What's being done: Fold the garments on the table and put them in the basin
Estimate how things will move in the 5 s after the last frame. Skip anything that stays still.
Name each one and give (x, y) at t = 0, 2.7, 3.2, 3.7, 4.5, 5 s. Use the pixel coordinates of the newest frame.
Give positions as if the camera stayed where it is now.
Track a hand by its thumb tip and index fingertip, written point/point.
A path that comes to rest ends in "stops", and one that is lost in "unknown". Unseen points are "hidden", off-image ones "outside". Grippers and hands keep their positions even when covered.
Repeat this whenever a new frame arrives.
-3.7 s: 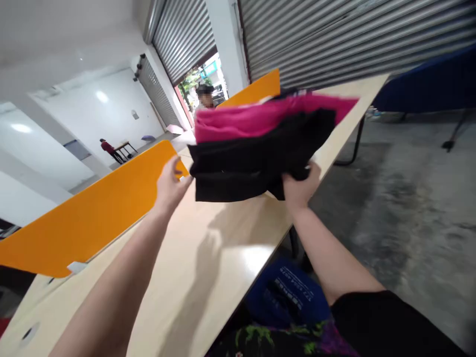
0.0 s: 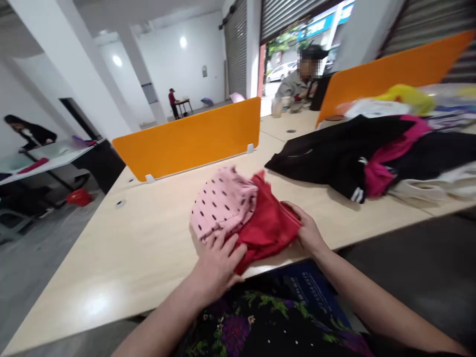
pink sweater with black dashes: (223, 203) hidden hidden (268, 214) (231, 240) (214, 240)
red jacket: (266, 226) hidden (323, 151) stops
left hand: (244, 271)/(252, 247) outside outside (108, 346)/(107, 337) (181, 241)/(186, 226) (164, 236)/(162, 228)

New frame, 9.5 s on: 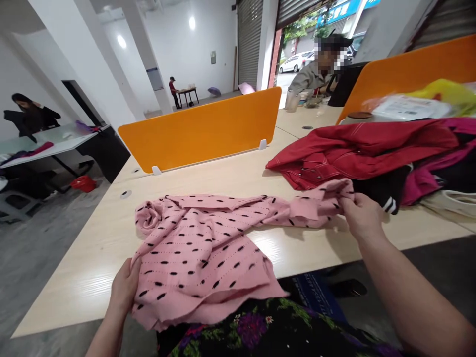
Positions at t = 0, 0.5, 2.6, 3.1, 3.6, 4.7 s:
pink sweater with black dashes: (205, 253) (210, 250) (217, 218) (215, 219) (215, 222) (221, 233)
left hand: (141, 257)/(141, 268) (169, 208)/(168, 200) (163, 268)/(169, 262) (169, 265)/(168, 265) (165, 286)/(167, 284) (183, 239)/(181, 223)
right hand: (337, 197)/(331, 201) (255, 206)/(253, 202) unknown

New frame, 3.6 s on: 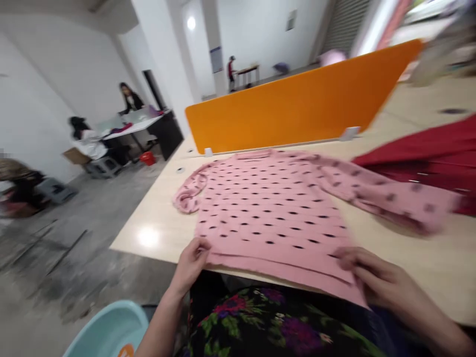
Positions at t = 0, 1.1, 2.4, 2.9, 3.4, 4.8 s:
pink sweater with black dashes: (269, 208) (268, 224) (264, 229) (262, 221) (266, 217) (256, 221)
left hand: (212, 250)/(212, 249) (228, 218)/(228, 202) (206, 179)/(207, 177) (226, 176)/(223, 169) (239, 184)/(236, 175) (236, 179)/(230, 179)

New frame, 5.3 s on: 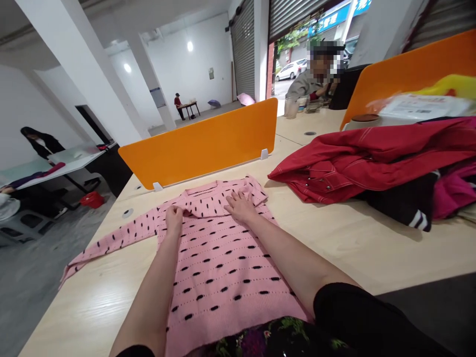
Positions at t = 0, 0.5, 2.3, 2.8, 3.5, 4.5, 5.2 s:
pink sweater with black dashes: (219, 256) (219, 255) (216, 255) (218, 258) (216, 257) (221, 257) (221, 277)
left hand: (182, 207)/(182, 207) (190, 214)/(187, 201) (178, 222)/(180, 218) (173, 223)/(172, 219) (182, 223)/(179, 212) (166, 338)/(184, 320) (149, 345)/(160, 330)
right hand: (226, 205)/(227, 198) (226, 206)/(226, 200) (225, 196)/(227, 202) (241, 199)/(243, 198) (230, 202)/(231, 193) (335, 308)/(302, 273) (322, 285)/(307, 285)

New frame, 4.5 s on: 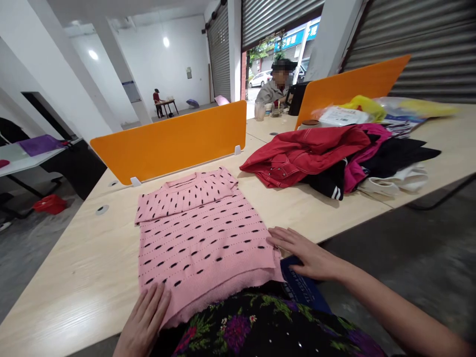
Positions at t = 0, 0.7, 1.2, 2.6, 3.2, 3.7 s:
pink sweater with black dashes: (201, 238) (200, 249) (193, 222) (193, 213) (201, 223) (182, 223)
left hand: (151, 317)/(168, 295) (137, 313)/(146, 304) (148, 212)/(148, 218) (166, 223)/(163, 213) (188, 228)/(185, 216) (199, 240)/(199, 225)
right hand: (287, 263)/(265, 241) (274, 240)/(265, 245) (221, 184)/(222, 188) (214, 194)/(214, 190) (242, 194)/(245, 193) (183, 196)/(189, 193)

